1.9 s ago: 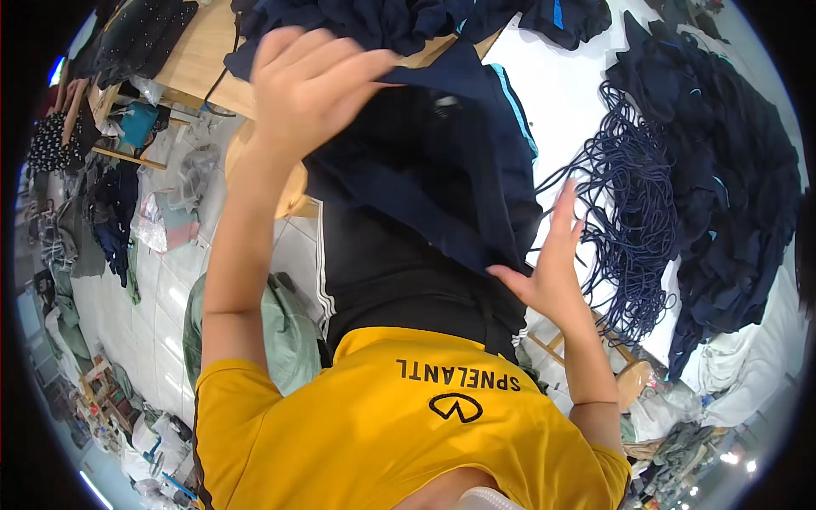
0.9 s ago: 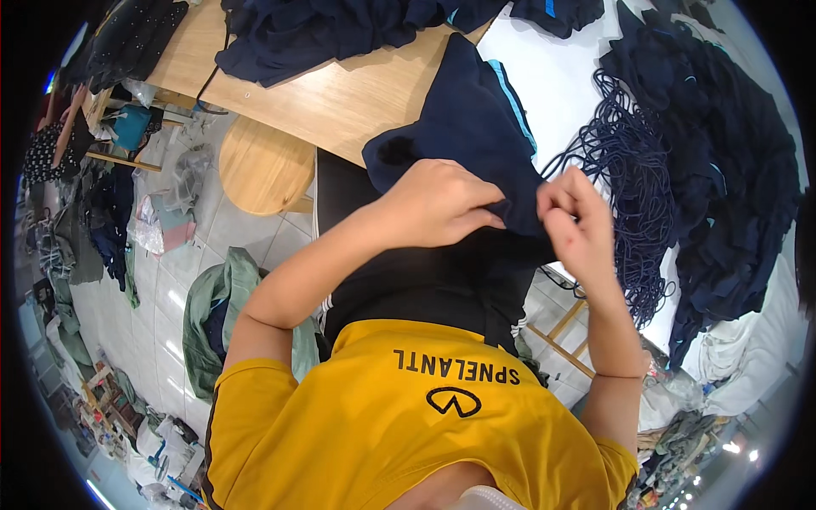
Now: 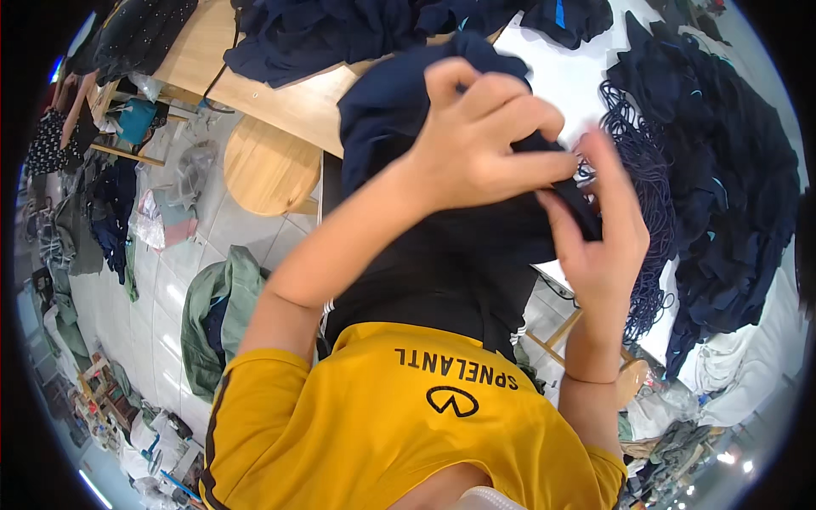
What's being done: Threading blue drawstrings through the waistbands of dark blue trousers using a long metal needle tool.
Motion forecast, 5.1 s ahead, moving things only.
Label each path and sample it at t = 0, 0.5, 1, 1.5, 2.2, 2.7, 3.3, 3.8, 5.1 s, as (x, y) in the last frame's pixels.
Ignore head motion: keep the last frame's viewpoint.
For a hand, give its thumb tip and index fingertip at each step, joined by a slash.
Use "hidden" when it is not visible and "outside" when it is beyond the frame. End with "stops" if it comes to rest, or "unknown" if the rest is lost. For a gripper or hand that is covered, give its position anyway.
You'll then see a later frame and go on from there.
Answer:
navy trousers with cyan stripe: (421, 121) (460, 172) (448, 154) (457, 174) (469, 160) (475, 102) (501, 125) (494, 134) (437, 130)
long metal threading needle: hidden hidden hidden hidden hidden (140, 128) (345, 6) (395, 39) hidden
navy drawstring: (538, 175) (538, 175) (538, 175) (538, 175) (538, 175) (300, 82) (468, 49) (519, 84) hidden
left hand: (534, 164)/(555, 153) (483, 239)/(487, 221) (507, 248)/(507, 237) (448, 211)/(440, 225) (453, 137)/(466, 108) (103, 161)/(110, 131) (281, 4)/outside (347, 12)/(335, 14) (412, 155)/(408, 79)
right hand: (545, 199)/(588, 142) (602, 232)/(617, 239) (496, 264)/(509, 182) (538, 238)/(548, 243) (533, 208)/(536, 192) (618, 134)/(656, 96) (483, 88)/(471, 55) (485, 93)/(468, 79) (431, 117)/(409, 57)

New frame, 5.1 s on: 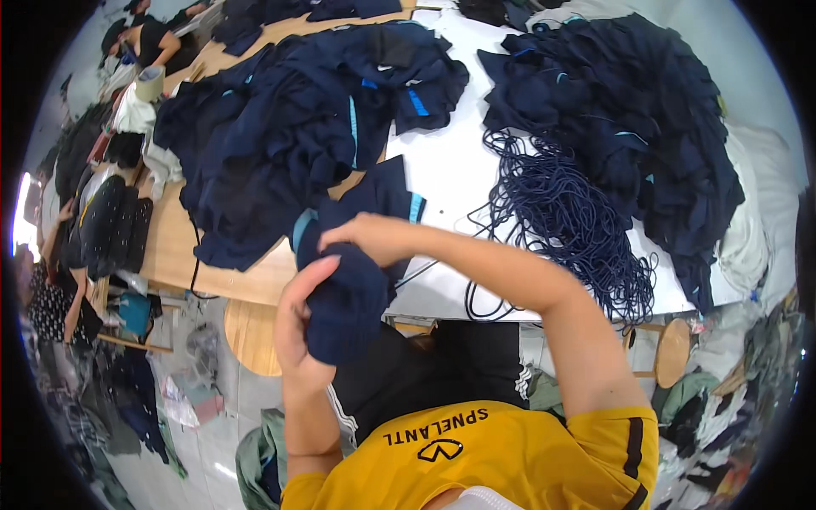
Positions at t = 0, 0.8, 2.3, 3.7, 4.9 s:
long metal threading needle: hidden (330, 313) (361, 309) (287, 258) (351, 271)
navy drawstring: hidden hidden (405, 248) (386, 289) (407, 274)
left hand: (332, 299)/(307, 254) (352, 306)/(357, 288) (361, 283)/(373, 266) (272, 253)/(287, 243) (311, 275)/(321, 258)
right hand: (357, 254)/(319, 219) (572, 158)/(604, 147) (414, 254)/(405, 249) (526, 213)/(511, 178) (422, 270)/(423, 274)

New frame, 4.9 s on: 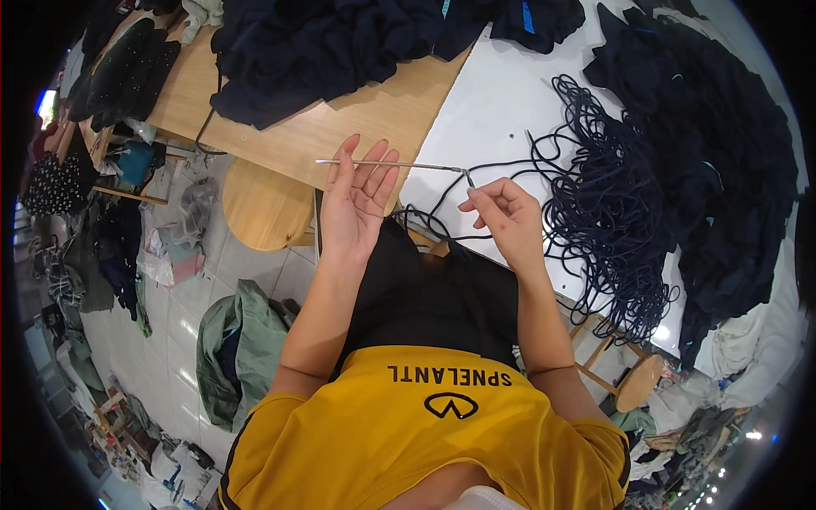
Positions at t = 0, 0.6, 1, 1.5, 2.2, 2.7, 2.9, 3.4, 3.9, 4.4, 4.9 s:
navy trousers with white stripe and logo patch: hidden hidden hidden hidden hidden (389, 50) (476, 112) (491, 212) (455, 190) (460, 190) (462, 191)
long metal threading needle: (389, 164) (386, 170) (388, 177) (388, 188) (691, 169) (702, 204) (664, 198) (524, 186) (533, 166) (539, 151) (496, 195)
navy drawstring: (453, 191) (449, 195) (445, 201) (462, 232) (454, 186) (481, 193) (512, 243) (524, 246) (537, 248) (538, 264) (535, 270)
left hand: (341, 155)/(358, 139) (339, 160)/(356, 140) (341, 167)/(359, 143) (349, 176)/(370, 156) (350, 17)/outside (379, 42)/(387, 33) (465, 195)/(468, 179) (463, 170)/(506, 152) (408, 150)/(392, 159) (413, 150)/(413, 164) (443, 159)/(443, 162)
right hand: (472, 193)/(470, 198) (484, 188)/(476, 202) (482, 181)/(481, 207) (470, 190)/(468, 187) (658, 193)/(657, 178) (660, 189)/(658, 187) (507, 140)/(519, 136) (496, 280)/(516, 250) (564, 174)/(552, 174) (562, 175)/(558, 165) (526, 207)/(520, 201)

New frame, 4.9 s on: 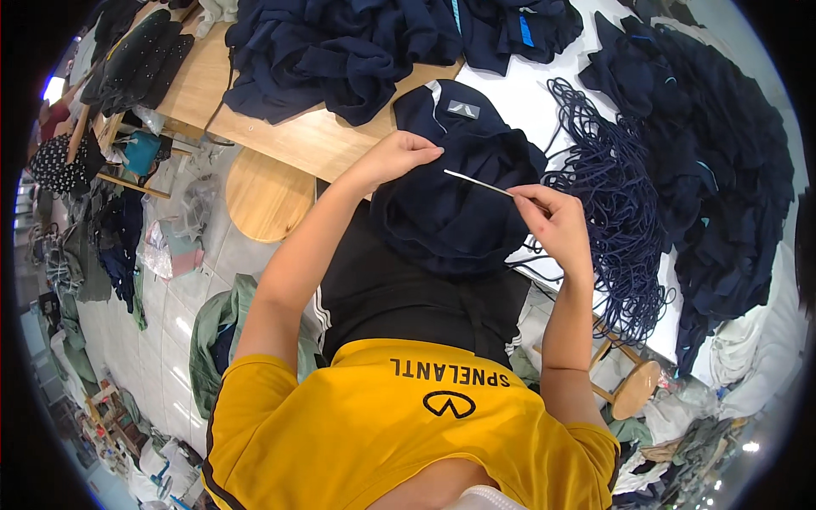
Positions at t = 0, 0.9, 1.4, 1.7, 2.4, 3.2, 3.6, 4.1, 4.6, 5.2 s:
navy trousers with white stripe and logo patch: (459, 185) (460, 180) (466, 180) (462, 177) (465, 185) (450, 170) (441, 186) (423, 191) (455, 197) (435, 180)
long metal threading needle: (491, 186) (482, 206) (494, 235) (497, 233) hidden hidden hidden hidden hidden hidden
navy drawstring: (529, 260) (529, 261) (532, 266) (533, 268) (535, 271) hidden hidden (506, 222) hidden hidden
left hand: (442, 153)/(441, 157) (447, 184)/(445, 189) (456, 222)/(457, 221) (458, 214)/(461, 215) (468, 228)/(450, 194) (450, 234)/(450, 219) (390, 180)/(402, 163) (413, 126)/(426, 122) (425, 232)/(428, 224) (458, 239)/(454, 225)
right hand: (520, 198)/(515, 193) (514, 212)/(508, 204) (540, 237)/(528, 229) (529, 240)/(519, 240) (502, 221)/(508, 209) (488, 216)/(493, 198) (506, 204)/(498, 219) (479, 232)/(512, 149) (560, 213)/(583, 216) (442, 251)/(476, 150)

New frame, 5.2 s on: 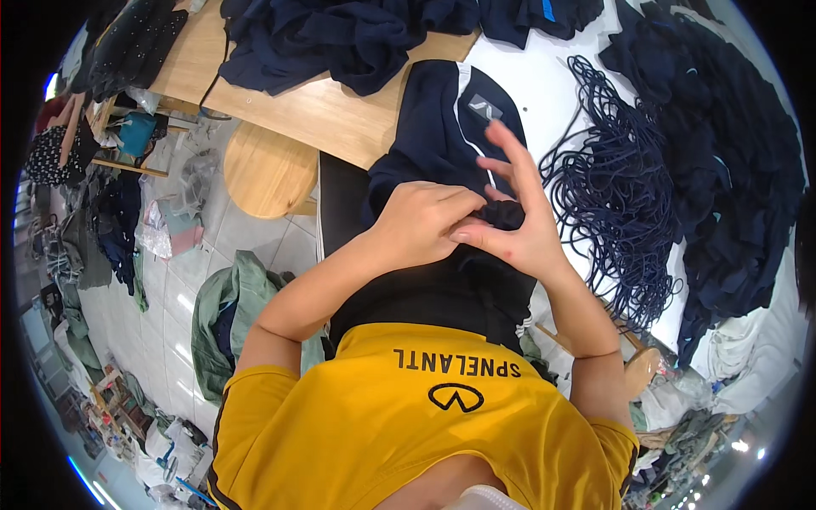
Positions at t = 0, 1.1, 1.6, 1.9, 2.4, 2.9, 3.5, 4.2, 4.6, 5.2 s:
navy trousers with white stripe and logo patch: (453, 159) (474, 180) (454, 164) (448, 166) (489, 181) (486, 189) (488, 188) (493, 198) (472, 174) (452, 206)
left hand: (475, 223)/(471, 208) (461, 254)/(461, 242) (482, 252)/(476, 232) (373, 122)/(361, 106) (490, 245)/(462, 238) (483, 288)/(475, 259) (506, 279)/(487, 262) (470, 268)/(446, 254) (498, 256)/(491, 237) (476, 90)/(480, 81)
right hand: (459, 237)/(498, 130) (588, 214)/(612, 222) (487, 255)/(513, 183) (555, 217)/(596, 166) (612, 212)/(631, 216) (569, 259)/(563, 215) (568, 284)/(571, 170) (624, 245)/(639, 254) (529, 248)/(540, 200) (518, 223)/(615, 151)

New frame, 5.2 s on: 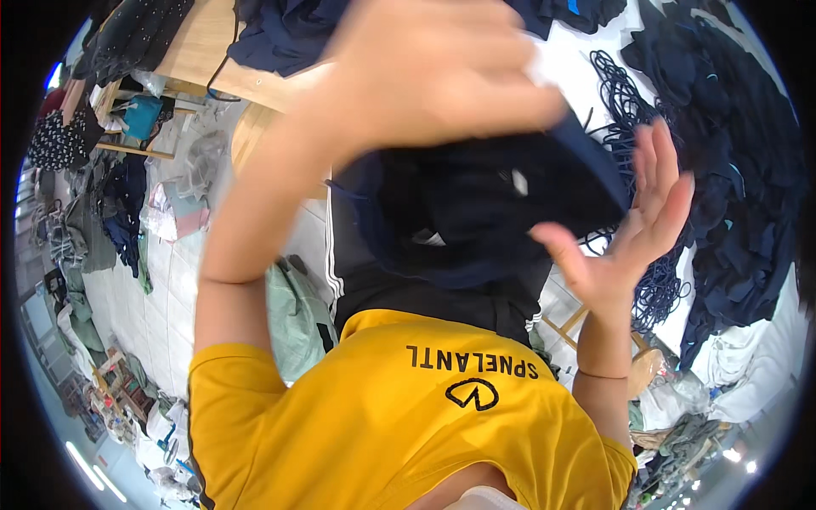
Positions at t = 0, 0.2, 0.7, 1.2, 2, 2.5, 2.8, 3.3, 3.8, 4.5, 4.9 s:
navy trousers with white stripe and logo patch: (472, 198) (504, 198) (487, 173) (480, 169) (463, 166) (467, 179) (458, 166) (464, 185) (469, 141) (520, 156) (484, 148)
long metal threading needle: hidden hidden hidden hidden hidden hidden hidden hidden hidden (158, 117) (325, 24)
navy drawstring: (539, 194) (539, 194) (539, 194) (539, 194) (539, 194) (539, 194) (539, 194) hidden hidden (347, 155) (471, 50)
left hand: (500, 73)/(506, 63) (541, 180)/(530, 136) (468, 228)/(462, 204) (471, 267)/(449, 241) (481, 217)/(481, 229) (463, 237)/(463, 230) (488, 254)/(483, 248) (417, 107)/(437, 102) (387, 70)/(413, 69) (116, 142)/(117, 135) (226, 42)/(205, 47)
right hand: (537, 216)/(646, 149) (595, 193)/(609, 184) (615, 226)/(625, 241) (602, 221)/(623, 235) (504, 266)/(509, 232) (538, 236)/(541, 231) (506, 252)/(506, 226) (506, 221)/(524, 220) (510, 170)/(566, 86) (621, 108)/(630, 77) (458, 84)/(426, 64)

